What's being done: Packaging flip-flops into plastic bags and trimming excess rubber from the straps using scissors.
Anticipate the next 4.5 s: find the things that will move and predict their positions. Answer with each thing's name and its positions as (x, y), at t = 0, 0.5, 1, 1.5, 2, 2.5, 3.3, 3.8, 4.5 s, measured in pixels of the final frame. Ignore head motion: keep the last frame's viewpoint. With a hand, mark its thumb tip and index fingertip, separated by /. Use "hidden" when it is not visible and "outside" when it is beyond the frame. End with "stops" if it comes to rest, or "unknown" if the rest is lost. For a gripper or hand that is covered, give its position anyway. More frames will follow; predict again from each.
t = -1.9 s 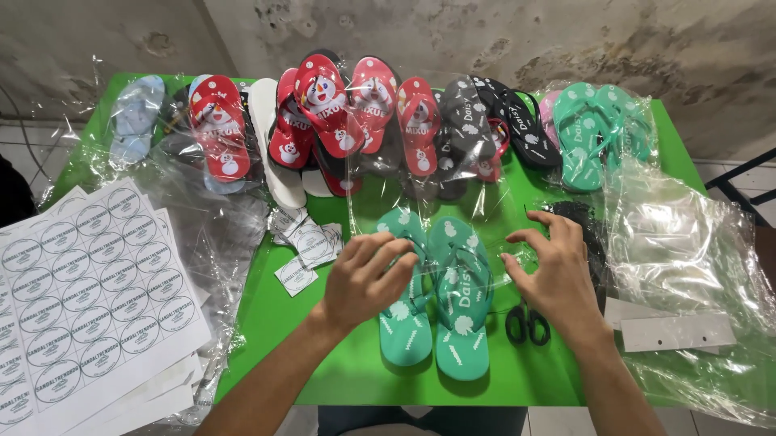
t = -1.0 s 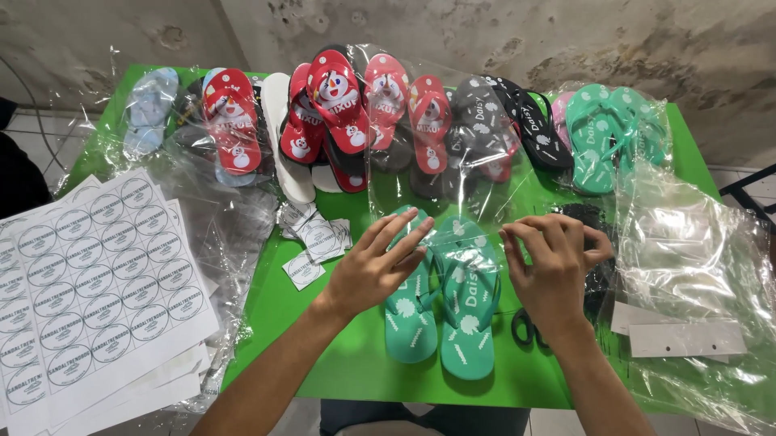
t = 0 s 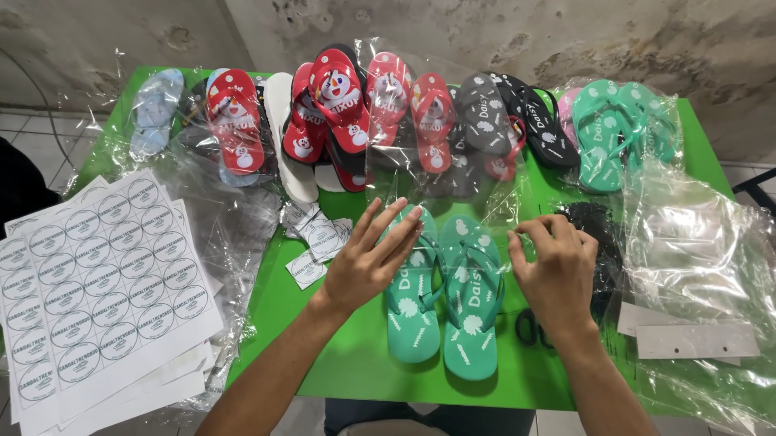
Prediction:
pair of green Daisy flip-flops: (443, 294) (443, 294) (443, 294) (443, 294) (441, 289) (448, 302) (491, 330) (480, 300) (473, 276)
left hand: (412, 235)/(421, 227) (410, 230)/(420, 234) (386, 228)/(424, 211) (391, 233)/(414, 206) (401, 238)/(420, 208) (391, 237)/(414, 202) (419, 258)/(437, 219) (400, 263)/(447, 230) (414, 263)/(452, 238)
right hand: (513, 236)/(521, 232) (550, 235)/(546, 224) (556, 231)/(544, 203) (472, 324)/(469, 297) (418, 315)/(420, 273) (436, 335)/(442, 294) (524, 392)/(515, 338) (496, 342)/(495, 291) (477, 320)/(482, 274)

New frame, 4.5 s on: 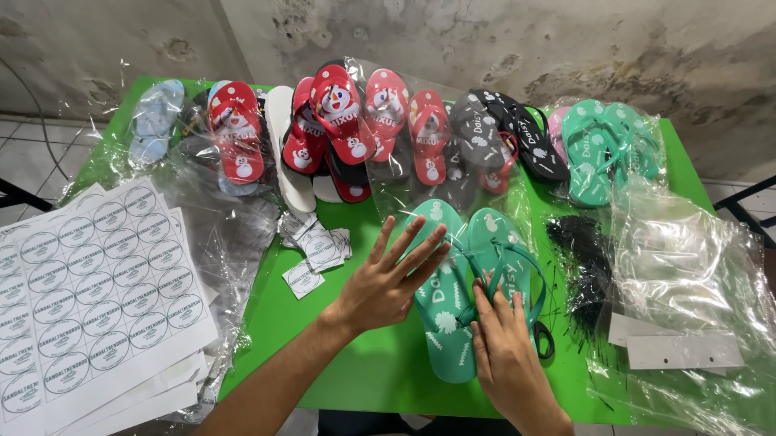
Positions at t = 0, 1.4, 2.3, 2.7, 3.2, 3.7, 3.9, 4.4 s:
pair of green Daisy flip-flops: (469, 285) (453, 246) (471, 200) (461, 224) (455, 238) (446, 268) stops
clear plastic bag: (439, 160) (426, 173) (476, 213) (469, 237) (470, 245) (455, 272) (454, 273) (449, 281)
left hand: (411, 272)/(449, 248) (429, 291)/(472, 279) (458, 333)/(493, 327) (447, 359)/(492, 327) (441, 345)/(491, 309) (395, 375)/(424, 355) (394, 378)/(406, 371) (386, 386)/(385, 390)
right hand: (473, 328)/(477, 283) (464, 299)/(469, 253) (463, 264)/(479, 215) (458, 277)/(469, 230) (435, 305)/(439, 250) (447, 332)/(451, 263) (444, 325)/(454, 263) (449, 308)/(459, 258)

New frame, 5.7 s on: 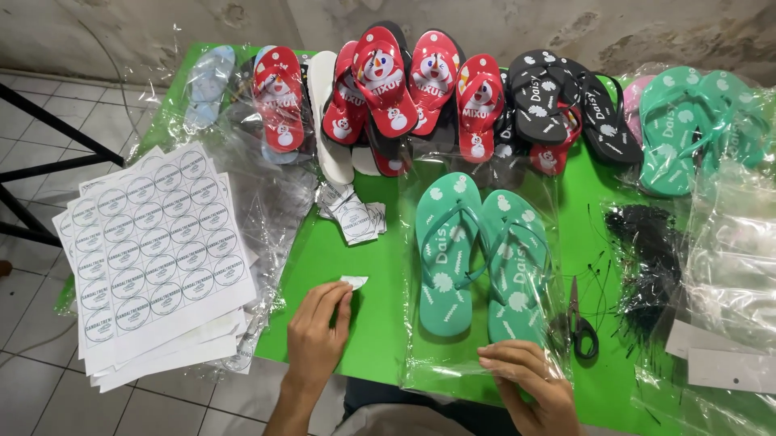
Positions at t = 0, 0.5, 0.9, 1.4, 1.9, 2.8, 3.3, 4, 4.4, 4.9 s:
clear plastic bag: (481, 274) (480, 273) (479, 274) (474, 275) (469, 272) (475, 272) (477, 279) (464, 279) stops
small white logo label: (353, 282) (466, 407) (471, 378) (442, 324) (432, 313) stops
left hand: (351, 298)/(350, 288) (455, 431)/(460, 430) (458, 396)/(452, 399) (417, 370)/(417, 373) (411, 373)/(410, 373) (407, 371)/(409, 372) (387, 334)/(380, 323) (370, 332)/(360, 314) (369, 399)/(369, 365) (364, 362)/(365, 358)
right hand: (491, 377)/(482, 362) (514, 426)/(480, 357) (488, 383)/(477, 349) (461, 336)/(463, 308) (449, 320)/(441, 294) (454, 375)/(438, 337) (575, 369)/(577, 351) (559, 382)/(555, 372) (551, 424)/(549, 401) (570, 409)/(569, 405)

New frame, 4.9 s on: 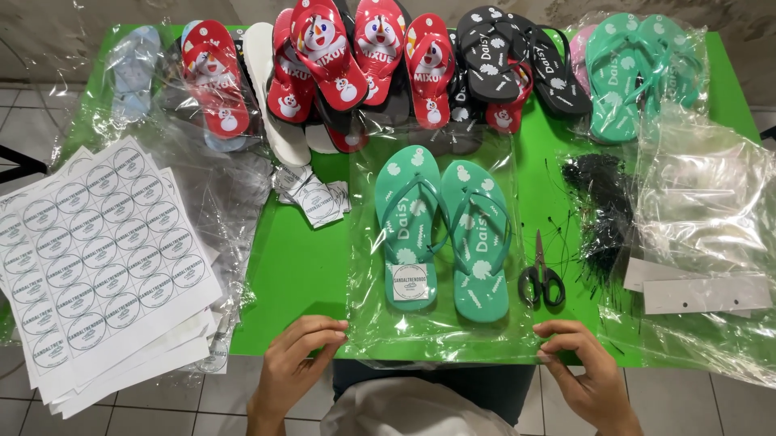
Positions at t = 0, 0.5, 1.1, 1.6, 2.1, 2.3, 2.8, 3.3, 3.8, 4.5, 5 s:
pair of green Daisy flip-flops: (443, 233) (443, 233) (445, 249) (442, 263) stops
small white logo label: (410, 282) (410, 282) (416, 296) (413, 312) (407, 316) stops
left hand: (344, 342)/(344, 338) (358, 346)/(358, 341) (353, 333)/(357, 332) (348, 328)/(351, 337) (345, 328)/(344, 342) (345, 330)/(344, 341) (350, 323)/(342, 339) (348, 325)/(339, 340) (329, 329)/(322, 323) (380, 347)/(380, 316) (356, 338)/(363, 319)
right hand: (546, 355)/(545, 351) (544, 352)/(542, 350) (546, 352)/(547, 346) (544, 336)/(540, 335) (534, 324)/(534, 319) (531, 323)/(532, 319) (527, 320)/(530, 316) (519, 323)/(530, 317) (538, 326)/(549, 320) (448, 364)/(448, 328) (469, 365)/(467, 334)

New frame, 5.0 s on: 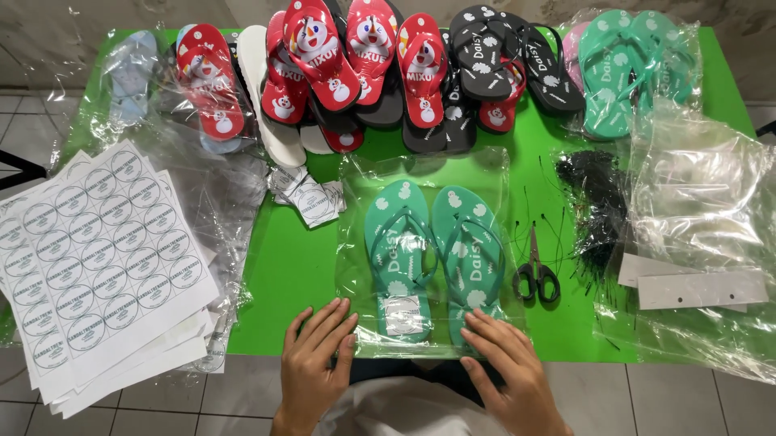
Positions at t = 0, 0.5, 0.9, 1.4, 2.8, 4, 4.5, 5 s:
pair of green Daisy flip-flops: (434, 266) (434, 266) (438, 286) (469, 286) (468, 304) (666, 38) (658, 49) (650, 51)
clear plastic bag: (426, 254) (425, 258) (429, 273) (458, 276) (468, 298) (669, 41) (665, 51) (653, 50)
small white logo label: (403, 316) (403, 316) (401, 338) (458, 343) (469, 371) (640, 71) (638, 78) (636, 83)
left hand: (352, 335)/(359, 316) (340, 317)/(332, 288) (342, 320)/(337, 295) (377, 334)/(376, 318) (401, 357)/(418, 309) (425, 360)/(433, 331) (425, 360)/(433, 336) (429, 365)/(436, 339)
right hand: (464, 361)/(462, 330) (508, 326)/(525, 299) (498, 339)/(503, 335) (547, 369)/(536, 311) (498, 389)/(515, 347) (681, 67)/(710, 71) (731, 78)/(754, 96) (681, 41)/(740, 0)

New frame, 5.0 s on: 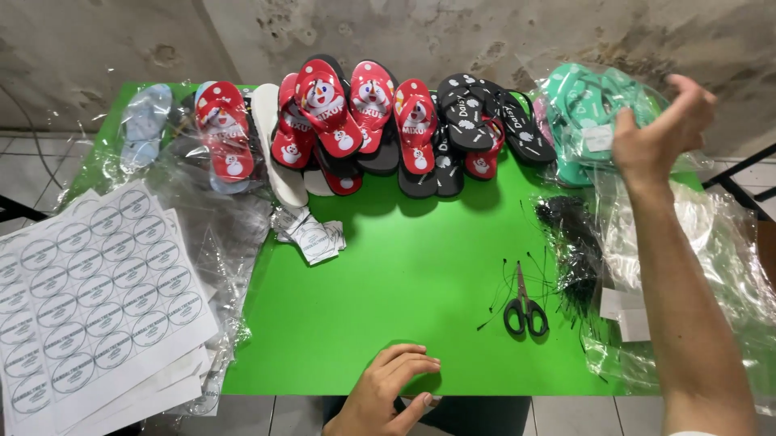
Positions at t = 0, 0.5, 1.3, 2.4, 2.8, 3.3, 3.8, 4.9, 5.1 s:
red snowman flip-flop: (327, 108) (327, 108) (326, 108) (399, 267) (407, 322) (394, 306) (389, 302) (378, 291) (377, 289)
red snowman flip-flop: (371, 105) (371, 105) (367, 90) (424, 245) (437, 296) (443, 298) stops
black-handled scissors: (524, 303) (524, 303) (524, 303) (524, 303) (524, 303) (524, 303) (524, 303) (525, 315) (548, 330)
left hand: (433, 395)/(438, 369) (425, 405)/(430, 382) (428, 404)/(432, 385) (416, 389)/(418, 358) (408, 358)/(377, 320) (385, 336)/(371, 306) (398, 340)/(361, 289) (390, 346)/(370, 297) (383, 344)/(371, 293)
right hand: (629, 108)/(669, 80) (386, 124)/(379, 101) (334, 95)/(351, 97) (419, 247)/(416, 237) (428, 310)/(428, 290) (431, 336)/(424, 305) (441, 333)/(435, 304) (521, 328)/(536, 311) (551, 354)/(550, 322)

